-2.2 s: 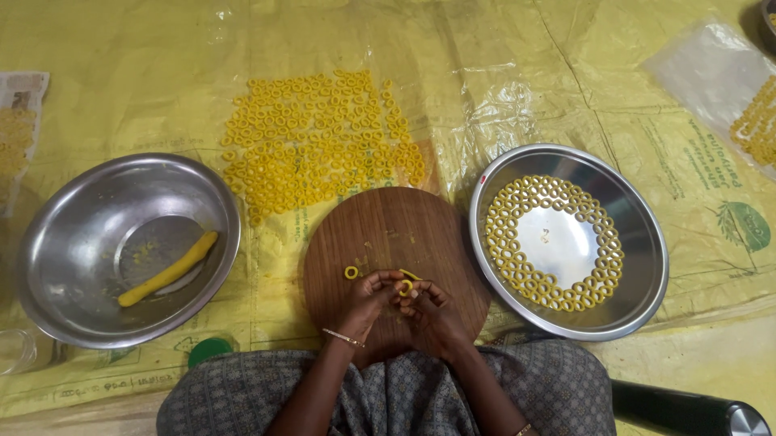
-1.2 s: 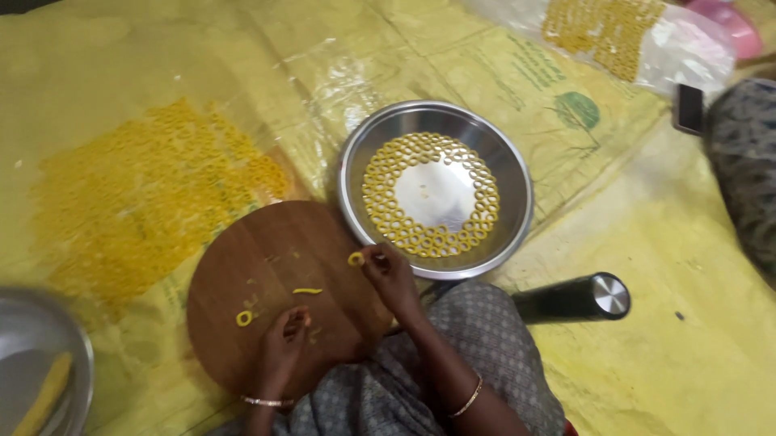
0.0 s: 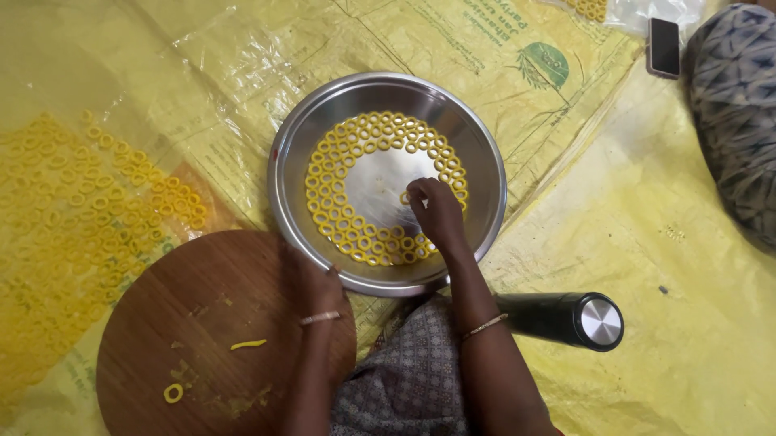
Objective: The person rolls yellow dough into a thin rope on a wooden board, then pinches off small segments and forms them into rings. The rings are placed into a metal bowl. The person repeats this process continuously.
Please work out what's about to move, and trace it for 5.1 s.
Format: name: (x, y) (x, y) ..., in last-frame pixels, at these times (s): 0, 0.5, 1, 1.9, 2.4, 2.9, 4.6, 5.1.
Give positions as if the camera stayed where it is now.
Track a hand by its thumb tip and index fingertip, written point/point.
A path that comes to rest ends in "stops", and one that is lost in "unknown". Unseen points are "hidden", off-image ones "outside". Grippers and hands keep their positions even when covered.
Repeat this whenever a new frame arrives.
yellow dough ring: (406, 197) (396, 222) hidden hidden hidden hidden hidden hidden
small thin dough strip: (247, 345) (247, 345) (247, 345) (247, 345) (247, 345) (265, 344) (256, 352) (271, 360)
left hand: (337, 265)/(283, 245) (316, 244)/(284, 210) (233, 383)/(219, 347) (242, 359)/(235, 334) (219, 361)/(220, 344) (243, 362)/(239, 347) outside (119, 400)/(112, 393)
right hand: (411, 197)/(410, 190) (401, 219)/(400, 217) (400, 220)/(397, 221) (413, 221)/(409, 222) (304, 311)/(291, 302) (274, 356)/(263, 338) (275, 372)/(253, 359) (216, 390)/(203, 379)

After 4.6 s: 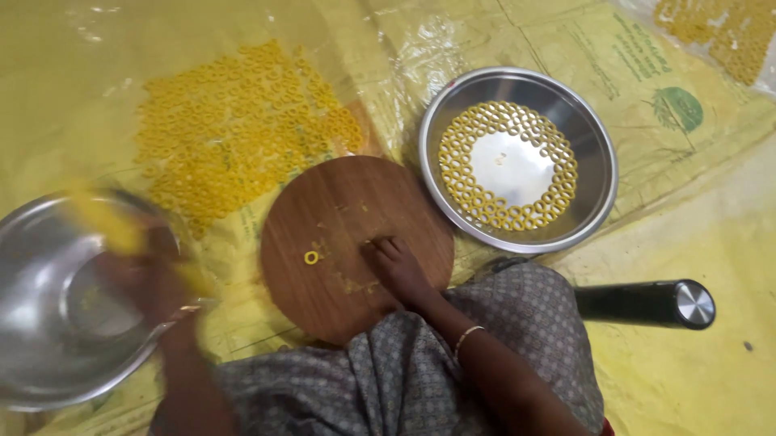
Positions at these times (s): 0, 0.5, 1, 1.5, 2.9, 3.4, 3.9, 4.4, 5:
thick yellow dough log: (127, 236) (263, 241) (287, 234) (318, 236) (308, 247) (308, 247) (308, 247) (308, 247) (302, 251)
yellow dough ring: (312, 257) (312, 257) (326, 250) (525, 169) (481, 159) (479, 158) hidden hidden hidden
left hand: (157, 235)/(112, 230) (282, 229)/(272, 228) (307, 236)/(285, 225) (330, 248)/(316, 228) (381, 226)/(383, 198) (379, 231)/(385, 198) (378, 229)/(385, 196) (377, 223)/(379, 202) (299, 274)/(294, 254)
right hand: (377, 264)/(368, 245) (331, 261)/(324, 250) (336, 248)/(339, 239) (523, 174)/(526, 173) (484, 162)/(485, 160) (484, 163)/(485, 159) (485, 162)/(487, 157) (430, 202)/(424, 196) (379, 283)/(360, 263)

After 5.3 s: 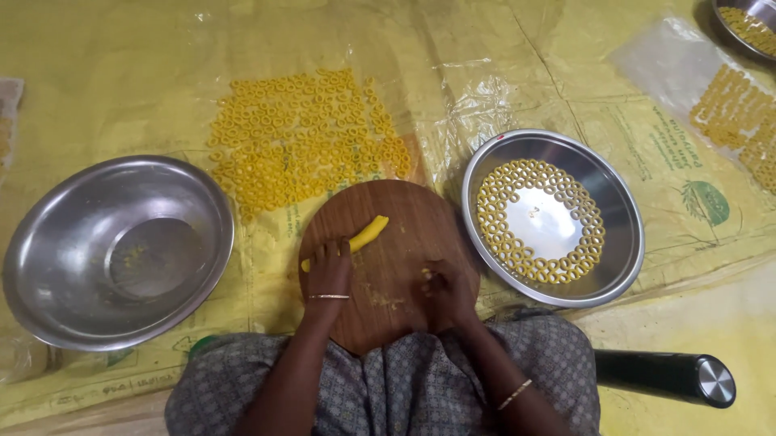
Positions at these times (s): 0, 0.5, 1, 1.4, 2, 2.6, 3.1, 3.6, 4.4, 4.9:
thick yellow dough log: (349, 245) (369, 265) (364, 250) (368, 253) (364, 261) (365, 266) (362, 263) (360, 263) (371, 265) (365, 267)
left hand: (345, 264)/(343, 242) (376, 287)/(365, 263) (367, 272)/(365, 277) (369, 282)/(358, 269) (375, 291)/(364, 279) (376, 308)/(360, 280) (372, 301)/(357, 285) (336, 295)/(318, 289) (324, 291)/(314, 283) (326, 288)/(312, 285)
right hand: (429, 280)/(425, 271) (396, 248)/(394, 234) (360, 244)/(353, 225) (370, 234)/(356, 218) (363, 247)/(355, 226) (365, 279)/(363, 239) (364, 255)/(361, 233) (363, 303)/(360, 259) (385, 296)/(372, 276) (364, 278)/(390, 244)

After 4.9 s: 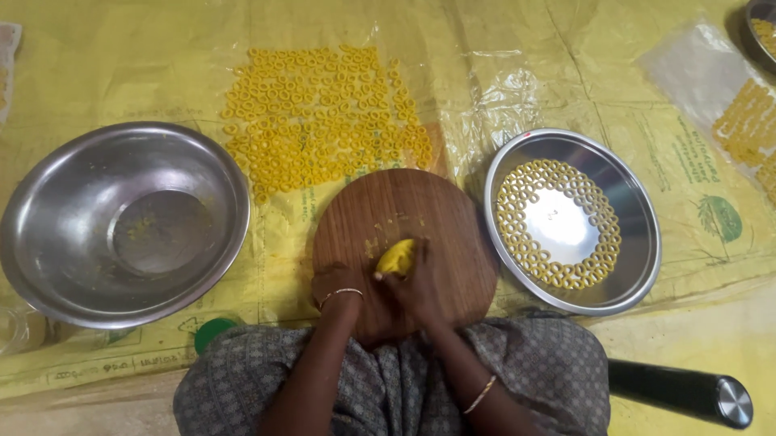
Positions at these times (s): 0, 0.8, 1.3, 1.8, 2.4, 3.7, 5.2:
thick yellow dough log: (395, 258) (363, 229) (412, 242) (411, 229) (398, 220) hidden (414, 240)
right hand: (391, 269)/(420, 236) (369, 237)/(368, 213) (427, 266)/(429, 233) (395, 236)/(402, 221) (402, 223)/(402, 201) (373, 221)/(379, 200) (419, 271)/(424, 232)

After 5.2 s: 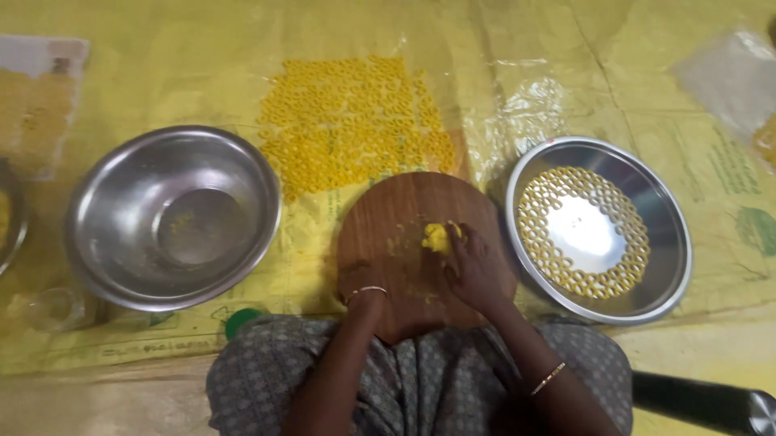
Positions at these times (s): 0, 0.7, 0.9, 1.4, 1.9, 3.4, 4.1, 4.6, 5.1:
thick yellow dough log: (438, 237) (421, 244) (416, 237) (437, 263) (411, 197) (420, 242) (404, 217) (433, 257) (455, 262)
left hand: (369, 273)/(362, 270) (366, 271)/(358, 268) (365, 270)/(358, 268) (365, 275)/(357, 270) (365, 281)/(356, 278) (363, 267)/(357, 270) (366, 278)/(356, 277) (372, 278)/(367, 275) (439, 289)/(433, 270)
right hand: (442, 268)/(448, 230) (428, 261)/(421, 237) (424, 246)/(418, 221) (435, 296)/(429, 266) (400, 164)/(405, 135) (403, 269)/(399, 236) (404, 187)/(405, 161) (439, 282)/(437, 251) (457, 259)/(467, 243)

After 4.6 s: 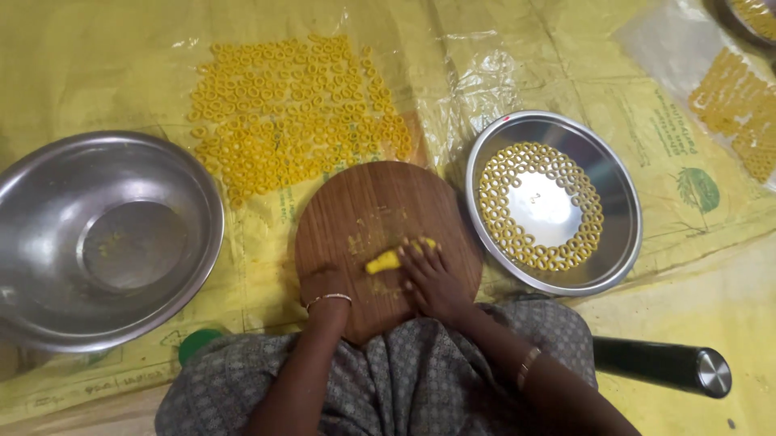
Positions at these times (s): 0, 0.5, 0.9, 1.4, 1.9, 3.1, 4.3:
thick yellow dough log: (398, 256) (421, 257) (406, 259) (411, 255) (405, 256) (389, 250) (395, 237)
left hand: (336, 281)/(330, 278) (407, 287)/(399, 268) (412, 292)/(398, 278) (404, 291)/(396, 276) (397, 281)/(393, 267) (357, 296)/(336, 263) (348, 287)/(333, 270)
right hand: (407, 280)/(402, 248) (422, 253)/(431, 235) (411, 238)/(409, 226) (412, 264)/(414, 236) (407, 274)/(412, 238) (394, 256)/(395, 232) (394, 250)/(397, 218)

